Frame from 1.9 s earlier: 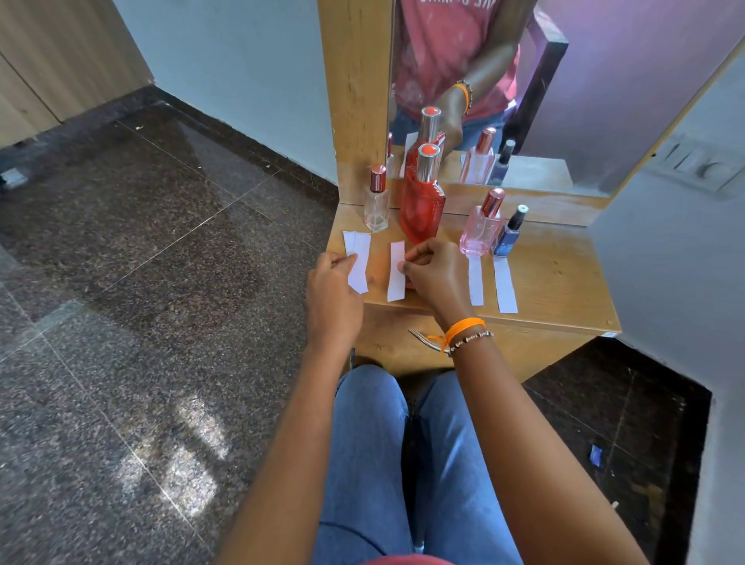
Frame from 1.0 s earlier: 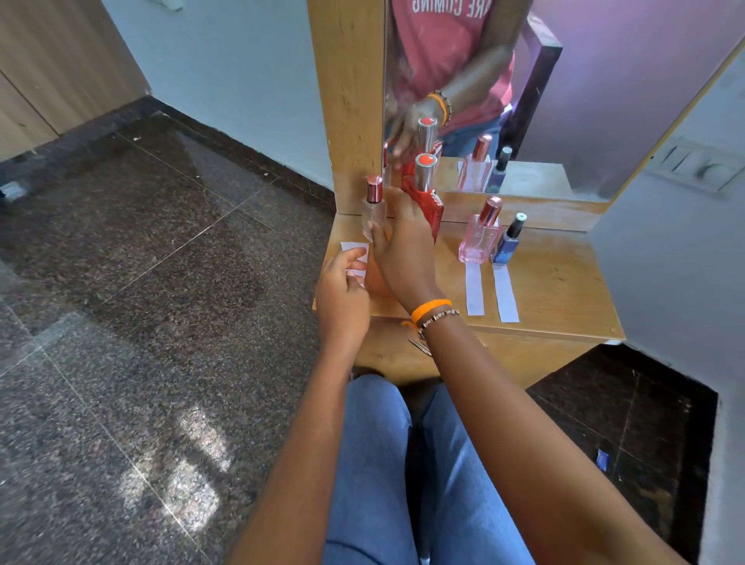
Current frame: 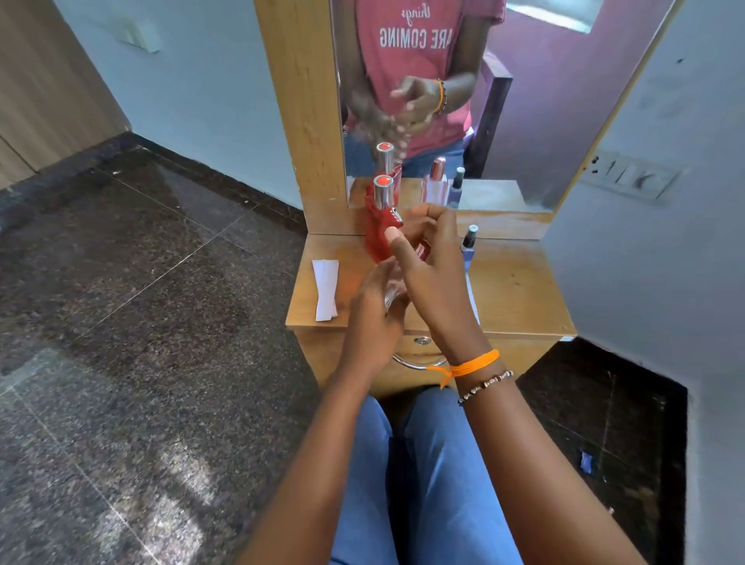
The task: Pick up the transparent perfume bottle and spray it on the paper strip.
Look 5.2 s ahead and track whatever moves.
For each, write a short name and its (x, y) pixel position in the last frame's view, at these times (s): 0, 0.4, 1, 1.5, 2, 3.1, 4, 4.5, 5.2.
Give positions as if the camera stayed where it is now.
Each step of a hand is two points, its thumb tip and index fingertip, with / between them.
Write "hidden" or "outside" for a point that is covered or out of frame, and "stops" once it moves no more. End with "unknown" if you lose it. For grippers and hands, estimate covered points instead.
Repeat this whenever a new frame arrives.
transparent perfume bottle: (395, 285) (385, 289) (370, 285) (408, 286) (436, 277) (435, 297) (435, 303) (440, 303) (484, 306)
rose-gold perfume cap: (420, 250) (435, 248) (413, 293) (413, 293) (413, 294) hidden hidden hidden hidden
white paper strip: hidden (392, 321) (392, 321) (392, 321) (390, 309) (406, 324) (420, 335) (419, 333) (454, 337)
left hand: (404, 290)/(408, 257) (400, 282)/(402, 271) (378, 278)/(367, 262) (403, 269)/(401, 247) (381, 285)/(375, 274) (405, 299)/(405, 270) (420, 313)/(422, 279) (419, 313)/(423, 278) (450, 318)/(444, 266)
right hand: (390, 232)/(409, 214) (435, 236)/(447, 207) (413, 302)/(410, 287) (394, 305)/(413, 257) (416, 294)/(442, 257) (413, 308)/(414, 258) (438, 321)/(420, 266) (434, 317)/(424, 262) (454, 303)/(471, 282)

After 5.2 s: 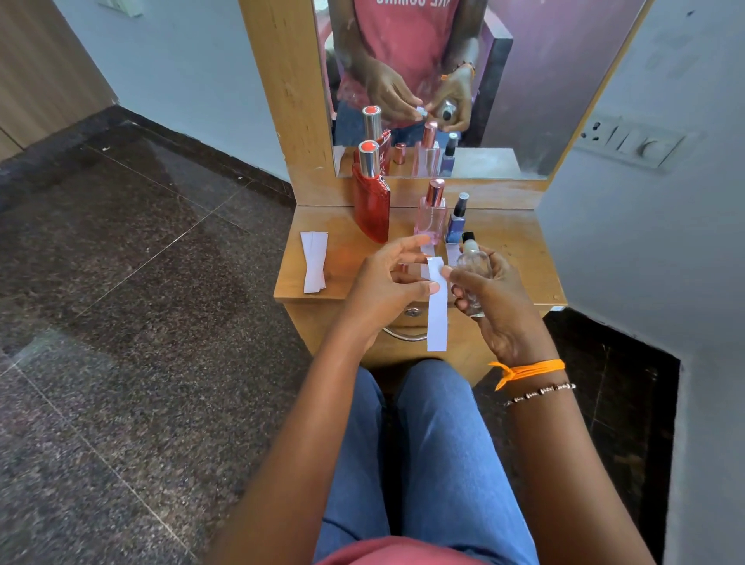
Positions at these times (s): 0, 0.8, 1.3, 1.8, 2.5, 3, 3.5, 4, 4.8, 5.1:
transparent perfume bottle: (473, 275) (502, 232) (502, 233) (454, 277) (467, 258) (457, 261) (451, 259) (463, 259) (493, 220) (483, 224)
rose-gold perfume cap: hidden hidden (403, 262) (430, 238) (484, 215) (487, 227) (481, 226) (485, 223) (510, 191) (496, 194)
white paper strip: (438, 304) (482, 262) (491, 274) (491, 274) (491, 274) (491, 274) (491, 274) (491, 274) (483, 264) (481, 265)
left hand: (437, 286)/(432, 234) (415, 265)/(418, 240) (408, 265)/(406, 248) (429, 228)/(434, 228) (467, 285)/(477, 256) (453, 282)/(459, 245) (446, 278)/(450, 244) (462, 275)/(467, 247) (503, 296)/(493, 270) (499, 296)/(489, 271)
right hand: (442, 271)/(460, 251) (483, 242)/(503, 218) (484, 242)/(504, 218) (435, 286)/(451, 243) (478, 224)/(481, 196) (478, 233)/(476, 214) (484, 231)/(466, 203) (479, 234)/(477, 209) (495, 224)/(498, 188) (487, 224)/(486, 196)

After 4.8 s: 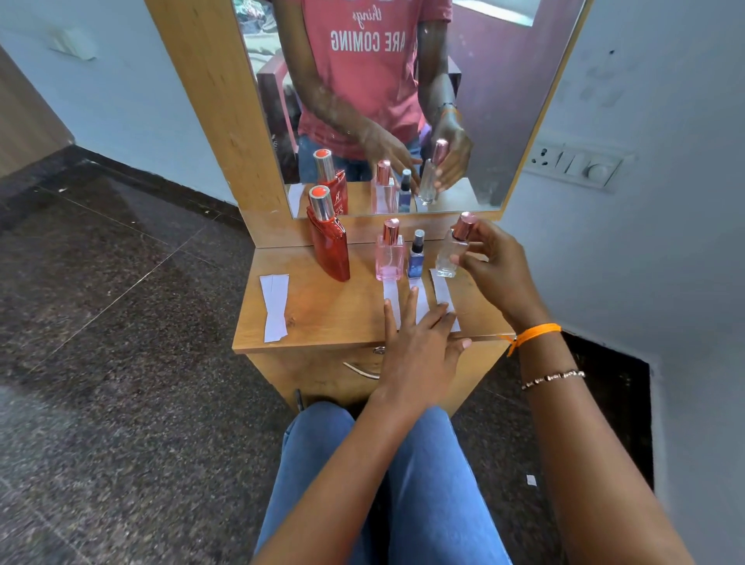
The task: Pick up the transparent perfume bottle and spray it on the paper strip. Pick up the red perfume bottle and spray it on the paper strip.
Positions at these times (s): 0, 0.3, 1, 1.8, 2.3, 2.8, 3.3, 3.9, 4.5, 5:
red perfume bottle: (329, 247) (329, 247) (329, 247) (329, 247) (329, 247) (329, 247) (329, 247) (329, 247) (329, 247) (313, 263)
white paper strip: hidden hidden hidden (270, 307) (265, 305) (270, 302) (302, 319) (357, 295) (362, 316) (368, 340)
left hand: (466, 331)/(455, 303) (462, 331)/(452, 304) (381, 324)/(393, 292) (260, 326)/(267, 302) (256, 324)/(264, 297) (255, 327)/(262, 296) (260, 326)/(268, 289) (308, 324)/(329, 295) (304, 311)/(326, 282) (298, 275)/(286, 247)
right hand: (453, 258)/(452, 223) (446, 257)/(442, 230) (425, 289)/(423, 282) (285, 298)/(286, 287) (279, 289)/(278, 287) (287, 285)/(284, 287) (317, 303)/(313, 302) (366, 307)/(362, 301) (341, 269)/(348, 244) (314, 261)/(327, 250)

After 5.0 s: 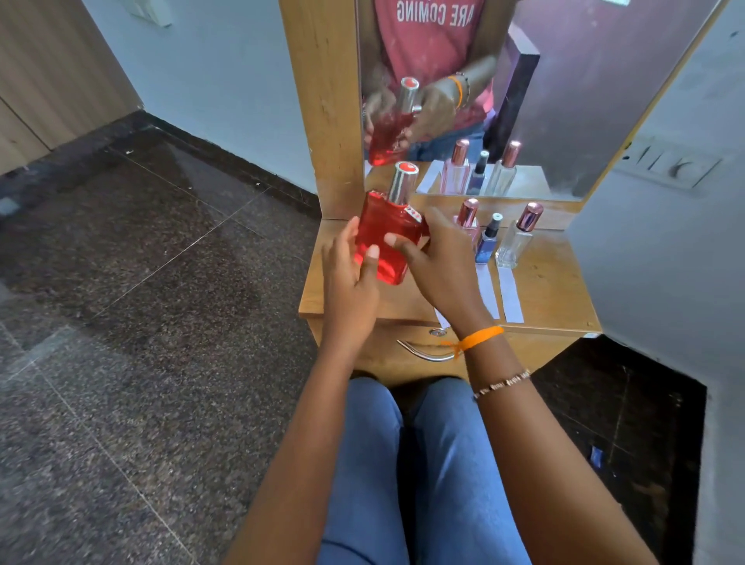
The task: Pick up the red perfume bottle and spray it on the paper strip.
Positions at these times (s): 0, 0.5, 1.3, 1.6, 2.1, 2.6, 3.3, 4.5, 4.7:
red perfume bottle: (388, 237) (414, 274) (411, 321) (379, 310) (376, 303) (364, 300) (381, 294) (482, 344) (486, 341)
silver cap with red top: (403, 183) (443, 246) (437, 236) (421, 239) (400, 243) (383, 246) hidden (381, 246) (381, 246)
white paper strip: (441, 318) (441, 318) (441, 318) (441, 318) hidden hidden hidden (437, 293) (445, 293)
left hand: (375, 247)/(363, 218) (432, 273)/(422, 254) (412, 302)/(421, 288) (381, 282)/(389, 272) (378, 276)/(387, 266) (357, 279)/(367, 264) (378, 271)/(385, 256) (427, 285)/(416, 261) (440, 290)/(431, 276)
right hand: (391, 234)/(402, 225) (436, 218)/(446, 192) (439, 242)/(455, 207) (410, 252)/(381, 229) (361, 276)/(349, 262) (376, 254)/(374, 234) (409, 245)/(389, 251) (488, 310)/(494, 263) (507, 318)/(498, 271)

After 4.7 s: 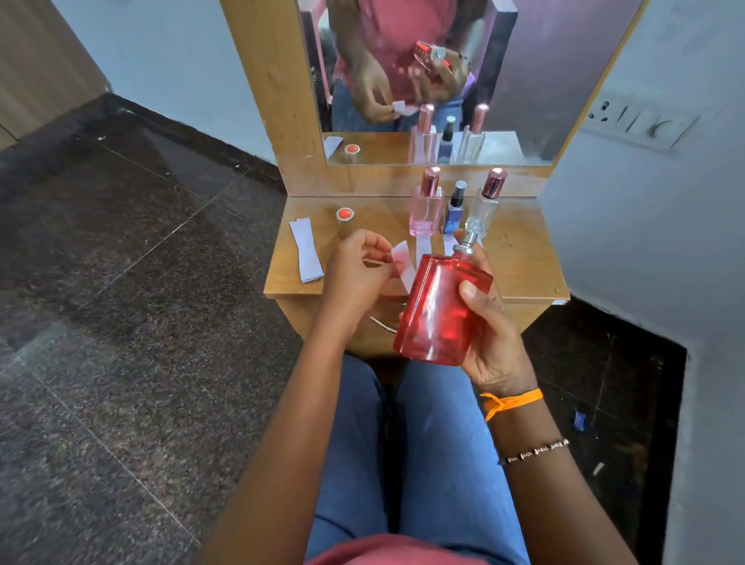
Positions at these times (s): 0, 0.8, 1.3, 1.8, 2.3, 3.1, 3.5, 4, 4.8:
red perfume bottle: (442, 311) (446, 289) (446, 290) (437, 273) (389, 229) (391, 237) stops
white paper strip: (404, 266) (395, 284) (399, 293) (385, 283) (367, 290) (458, 308) (509, 259) (499, 250) (502, 255)
left hand: (404, 263)/(393, 249) (408, 250)/(412, 230) (414, 255)/(417, 236) (377, 259)/(374, 240) (359, 265)/(352, 244) (441, 293)/(436, 276) (475, 306)/(480, 297) (472, 307)/(478, 298) (347, 231)/(348, 196)
right hand: (458, 286)/(454, 239) (424, 295)/(431, 231) (426, 298)/(427, 239) (417, 252)/(457, 208) (374, 223)/(404, 202) (456, 291)/(479, 284) (510, 245)/(517, 248) (511, 240)/(519, 244) (443, 267)/(436, 275)

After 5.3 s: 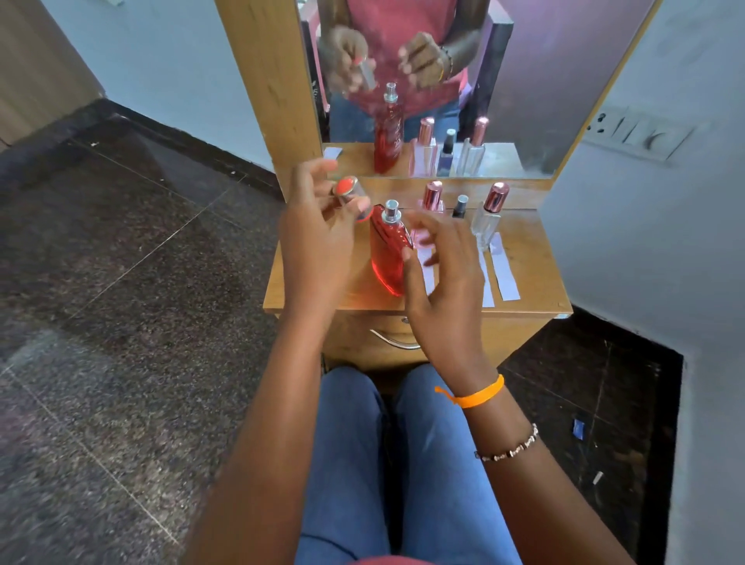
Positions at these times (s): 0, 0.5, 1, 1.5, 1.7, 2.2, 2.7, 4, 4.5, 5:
red perfume bottle: (390, 253) (392, 253) (390, 249) (384, 251) (388, 252) (375, 253) (384, 254) (554, 249) (533, 226) (540, 217)
silver cap with red top: (353, 196) (397, 195) (392, 200) (389, 203) (391, 206) (391, 205) (390, 203) (606, 199) (569, 181) (577, 172)
left hand: (360, 199)/(341, 166) (395, 252)/(375, 189) (421, 267)/(387, 194) (423, 270)/(384, 194) (414, 274)/(378, 197) (402, 251)/(384, 208) (418, 265)/(384, 201) (466, 301)/(466, 271) (476, 297)/(487, 275) (505, 295)/(508, 273)
right hand: (411, 248)/(407, 217) (395, 215)/(386, 182) (389, 208)/(382, 189) (400, 203)/(386, 191) (393, 219)/(367, 216) (382, 212)/(359, 187) (382, 209)/(392, 195) (546, 236)/(564, 233) (528, 210)/(548, 201) (533, 202)/(552, 196)

